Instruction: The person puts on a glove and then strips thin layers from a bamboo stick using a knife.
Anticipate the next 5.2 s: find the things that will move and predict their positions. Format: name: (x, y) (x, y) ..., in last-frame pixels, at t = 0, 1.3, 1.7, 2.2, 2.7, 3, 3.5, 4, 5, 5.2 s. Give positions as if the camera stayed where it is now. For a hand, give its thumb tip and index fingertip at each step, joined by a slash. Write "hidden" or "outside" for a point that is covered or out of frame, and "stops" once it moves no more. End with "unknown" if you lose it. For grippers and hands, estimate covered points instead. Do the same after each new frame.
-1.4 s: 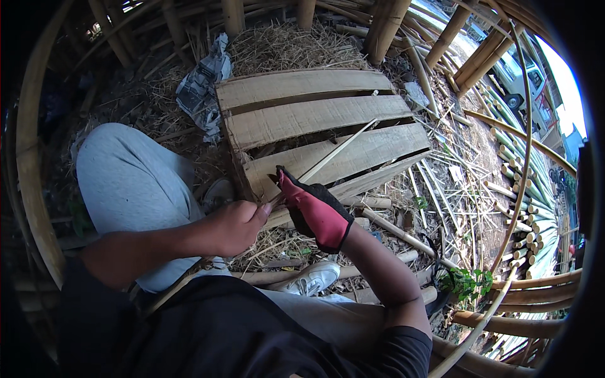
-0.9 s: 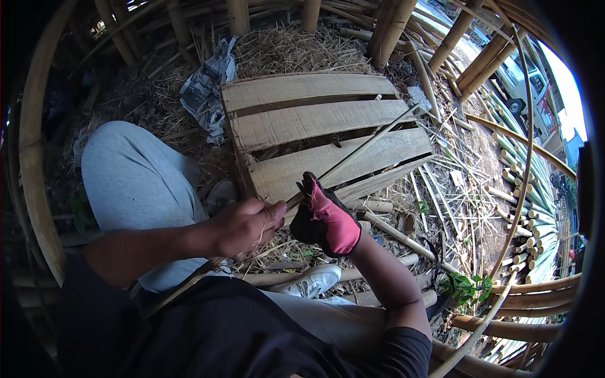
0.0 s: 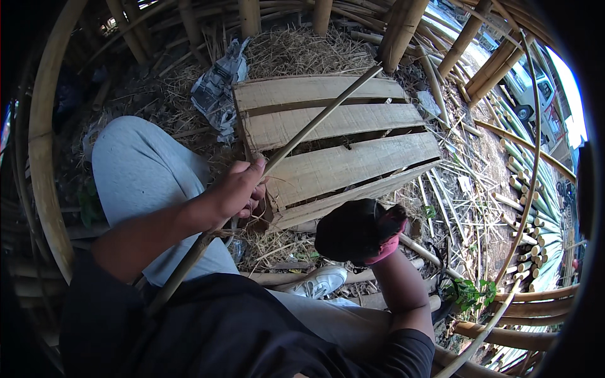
long thin bamboo strip: (265, 171) (275, 181) (273, 178) (276, 183) (287, 193) (253, 172) (273, 178) (262, 174) (274, 185) (256, 174)
small knife: hidden (318, 215) (320, 158) (267, 202) (282, 221) (297, 196) (320, 156) (276, 196) (263, 216) (328, 183)
left hand: (264, 154)/(263, 180) (273, 164)/(276, 184) (269, 162)/(269, 182) (272, 166)/(279, 187) (290, 167)/(292, 190) (261, 146)/(259, 164) (276, 160)/(271, 185) (268, 149)/(270, 174) (282, 155)/(280, 179) (269, 147)/(268, 170)
right hand: (397, 218)/(353, 215) (304, 225)/(291, 205) (324, 172)/(318, 181) (266, 213)/(258, 199) (278, 222)/(267, 219) (390, 225)/(355, 213) (314, 169)/(322, 175) (275, 238)/(283, 207) (264, 214)/(248, 216) (303, 243)/(294, 230)

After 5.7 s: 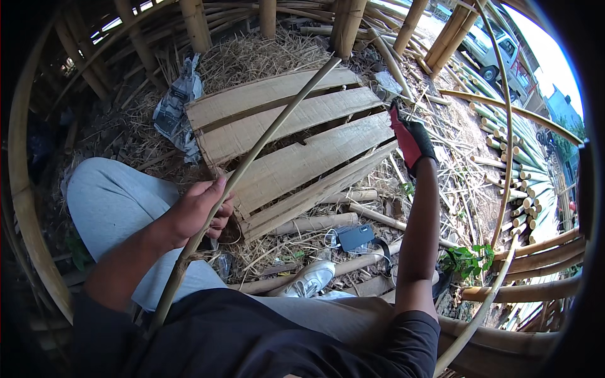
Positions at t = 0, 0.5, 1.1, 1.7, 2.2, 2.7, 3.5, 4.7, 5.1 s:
long thin bamboo strip: (227, 188) (253, 196) (260, 217) (262, 220) (259, 221) (255, 216) (256, 216) (255, 215) (261, 221)
small knife: (395, 106) (399, 115) (351, 140) (349, 136) (348, 142) (338, 142) (316, 159) (301, 170) (304, 190)
left hand: (227, 172)/(223, 199) (251, 190)/(245, 217) (258, 207)/(249, 236) (261, 209)/(249, 238) (258, 209)/(249, 239) (253, 203)/(244, 234) (255, 205)/(247, 235) (256, 209)/(249, 233) (259, 216)/(251, 244)
right hand: (393, 129)/(394, 135) (403, 114)/(402, 138) (351, 135)/(359, 150) (349, 129)/(354, 147) (348, 135)/(352, 154) (336, 142)/(345, 161) (314, 160)/(329, 173) (301, 174)/(308, 179) (325, 205)/(312, 195)

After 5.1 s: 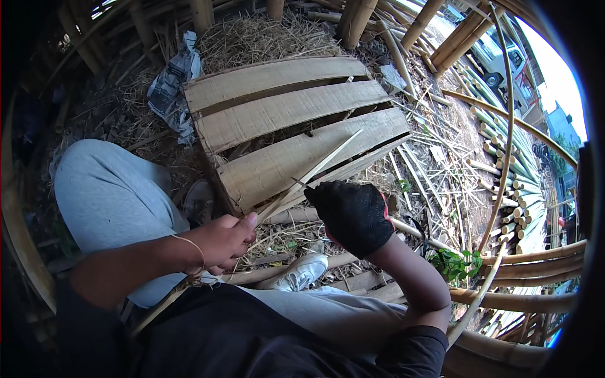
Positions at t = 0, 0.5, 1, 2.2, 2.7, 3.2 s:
long thin bamboo strip: (260, 218) (268, 220) (264, 212) (262, 218) (265, 208) (261, 190)
small knife: (306, 186) (313, 190) (310, 172) (353, 133) (359, 115) (358, 82)
left hand: (258, 213)/(249, 242) (265, 219)/(256, 243) (261, 209)/(256, 229) (259, 216)/(257, 237) (259, 208)/(258, 233) (256, 188)/(255, 219)
right hand: (327, 203)/(314, 192) (323, 197)/(326, 197) (323, 174)/(327, 179) (361, 139)/(357, 136) (370, 119)/(369, 117) (369, 89)/(368, 86)

